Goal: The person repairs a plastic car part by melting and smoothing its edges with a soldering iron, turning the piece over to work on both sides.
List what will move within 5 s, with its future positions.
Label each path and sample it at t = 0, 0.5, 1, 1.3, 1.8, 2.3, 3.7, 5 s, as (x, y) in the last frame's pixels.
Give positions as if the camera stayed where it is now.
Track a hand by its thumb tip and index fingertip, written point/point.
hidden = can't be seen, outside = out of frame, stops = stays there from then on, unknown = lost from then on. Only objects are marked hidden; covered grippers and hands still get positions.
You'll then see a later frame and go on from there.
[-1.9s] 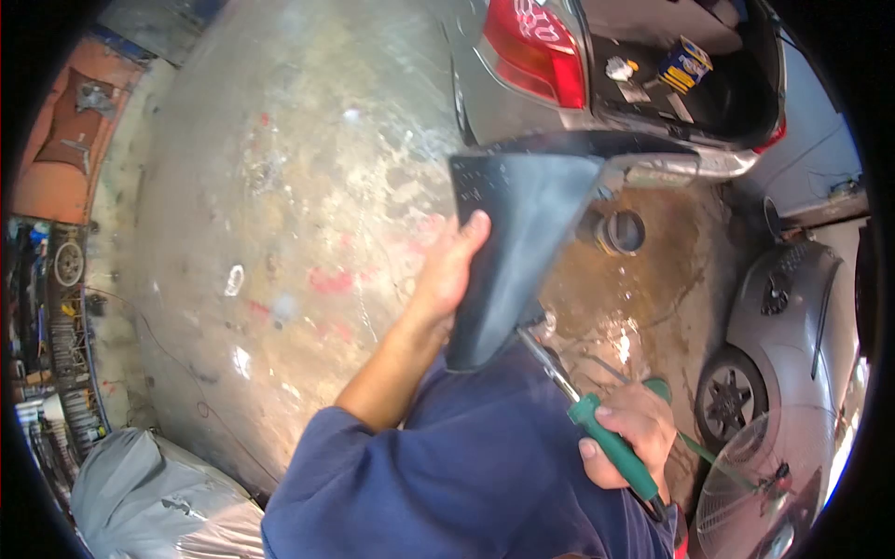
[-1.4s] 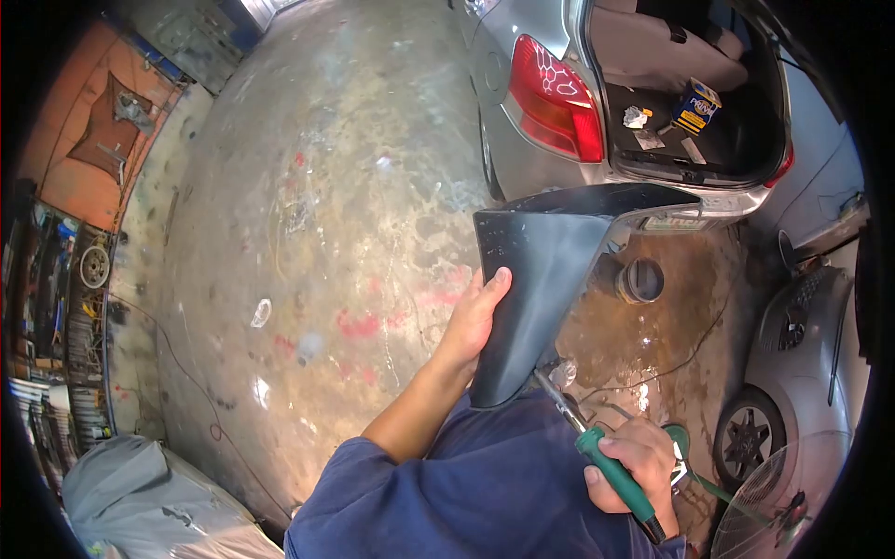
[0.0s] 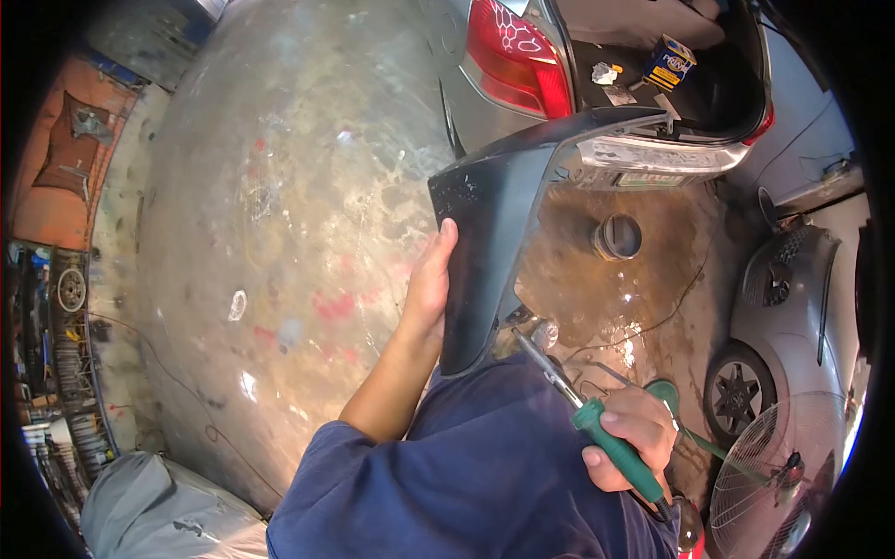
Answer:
black plastic car trim piece: (492, 226) (491, 233) (489, 234) (491, 236) (494, 246) (503, 254) stops
green-handled soldering iron: (590, 416) (585, 407) (580, 408) (579, 409) (587, 422) (589, 436) (590, 445) (583, 442)
left hand: (444, 220)/(489, 223) (445, 223)/(488, 229) (440, 223)/(485, 226) (451, 229)/(480, 223) (456, 235)/(478, 225) (463, 244)/(483, 229) (463, 237)/(484, 226) (458, 235)/(480, 225)
right hand: (577, 447)/(606, 419) (578, 436)/(605, 404) (573, 437)/(600, 403) (572, 438)/(598, 407) (580, 450)/(609, 419) (581, 460)/(608, 434) (581, 468)/(606, 446) (576, 464)/(600, 445)

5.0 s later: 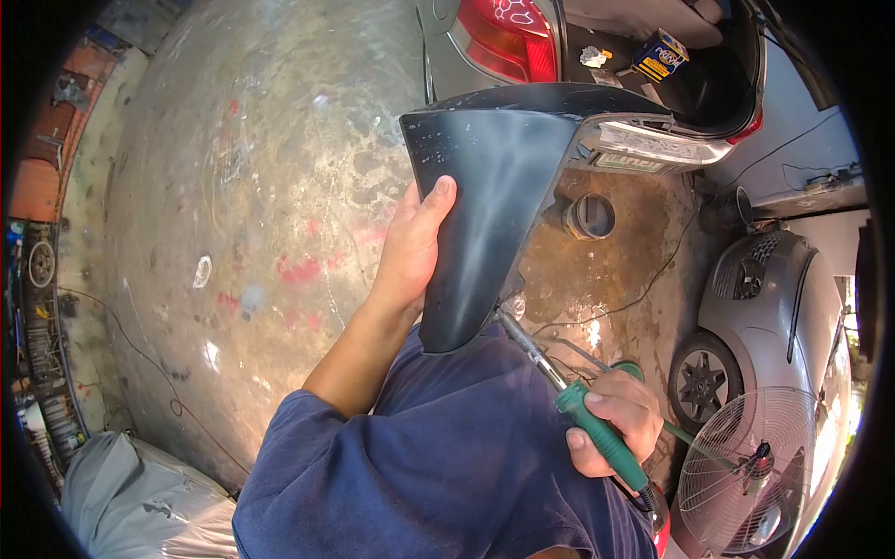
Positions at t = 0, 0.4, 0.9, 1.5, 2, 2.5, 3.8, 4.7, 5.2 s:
black plastic car trim piece: (487, 193) (490, 191) (495, 181) (475, 186) (458, 180) (477, 191) stops
green-handled soldering iron: (573, 400) (576, 400) (575, 399) (691, 353) (572, 341) (573, 330) (574, 329) (577, 335) (582, 330)
left hand: (441, 172)/(463, 168) (447, 175)/(461, 164) (457, 181)/(462, 159) (426, 173)/(473, 185) (418, 166)/(441, 168) (437, 171)/(473, 185) (436, 179)/(463, 184) (438, 181)/(457, 184) (436, 182)/(455, 185)
right hand: (564, 426)/(593, 402) (566, 426)/(597, 402) (566, 425)/(598, 402) (673, 406)/(691, 366) (580, 363)/(592, 337) (583, 352)/(592, 327) (593, 359)/(599, 325) (594, 364)/(600, 331) (599, 357)/(605, 327)

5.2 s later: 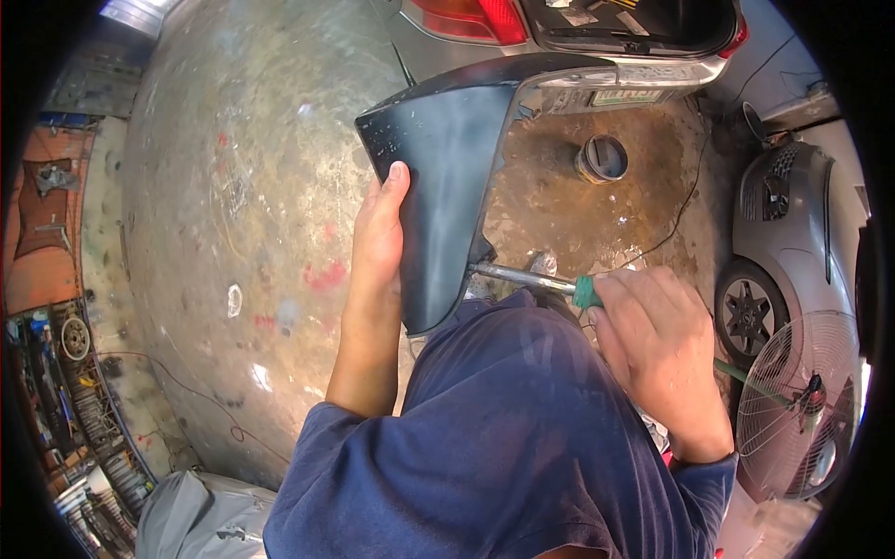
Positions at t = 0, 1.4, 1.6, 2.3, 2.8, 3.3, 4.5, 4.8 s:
black plastic car trim piece: (446, 168) (447, 174) (446, 168) (422, 143) (426, 124) (442, 132) (464, 138) (465, 138)
green-handled soldering iron: (585, 291) (584, 310) (597, 310) (663, 278) (780, 298) (628, 313) (603, 296) (602, 296)
left hand: (398, 165)/(424, 161) (401, 172)/(429, 167) (392, 169)/(434, 166) (364, 165)/(432, 157) (371, 150)/(432, 137) (384, 160)/(409, 143) (410, 142)/(421, 129) (411, 141)/(422, 128)
right hand: (610, 319)/(609, 284) (612, 335)/(610, 303) (614, 336)/(617, 304) (667, 309)/(677, 287) (762, 394)/(796, 308) (613, 351)/(663, 308) (599, 326)/(632, 287) (599, 327)/(631, 289)

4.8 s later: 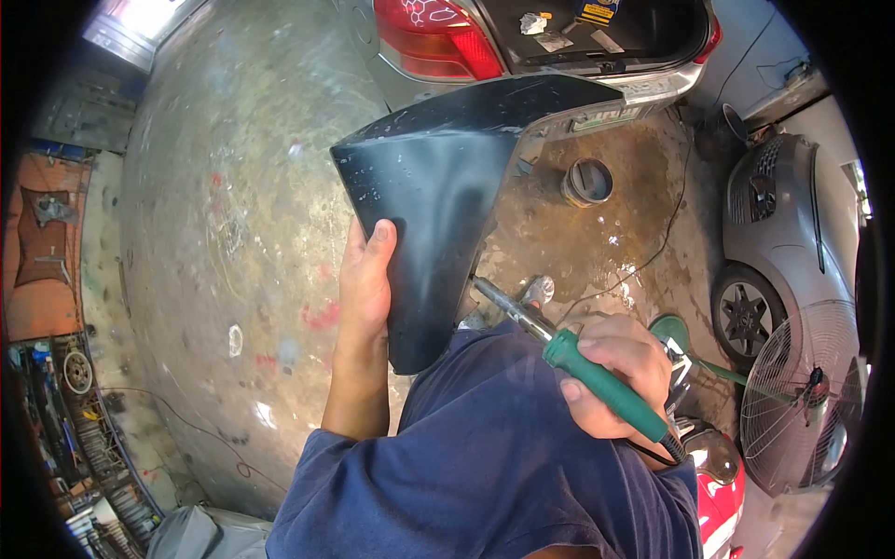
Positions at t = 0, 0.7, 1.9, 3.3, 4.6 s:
black plastic car trim piece: (436, 204) (437, 203) (442, 202) (448, 202) (455, 207)
green-handled soldering iron: (562, 351) (562, 350) (570, 350) (575, 359) (579, 372)
left hand: (385, 215)/(397, 195) (384, 214)/(396, 193) (388, 214)/(404, 193) (390, 217)/(407, 192) (403, 217)/(429, 204)
right hand: (562, 377)/(586, 345) (561, 377)/(587, 347) (570, 383)/(601, 348) (572, 387)/(602, 356) (575, 400)/(607, 371)

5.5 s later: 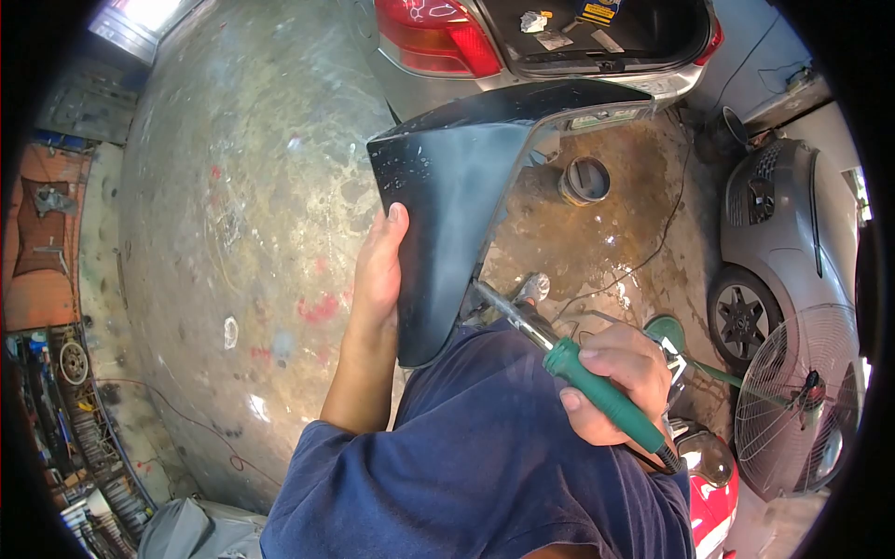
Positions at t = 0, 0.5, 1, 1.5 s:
green-handled soldering iron: (564, 359) (564, 361) (556, 356) (549, 348)
left hand: (397, 207)/(424, 193) (393, 207)/(419, 190) (387, 202)/(414, 186) (382, 199)/(407, 181)
right hand: (561, 387)/(591, 357) (561, 389)/(594, 356) (554, 384)/(583, 350) (547, 379)/(574, 343)

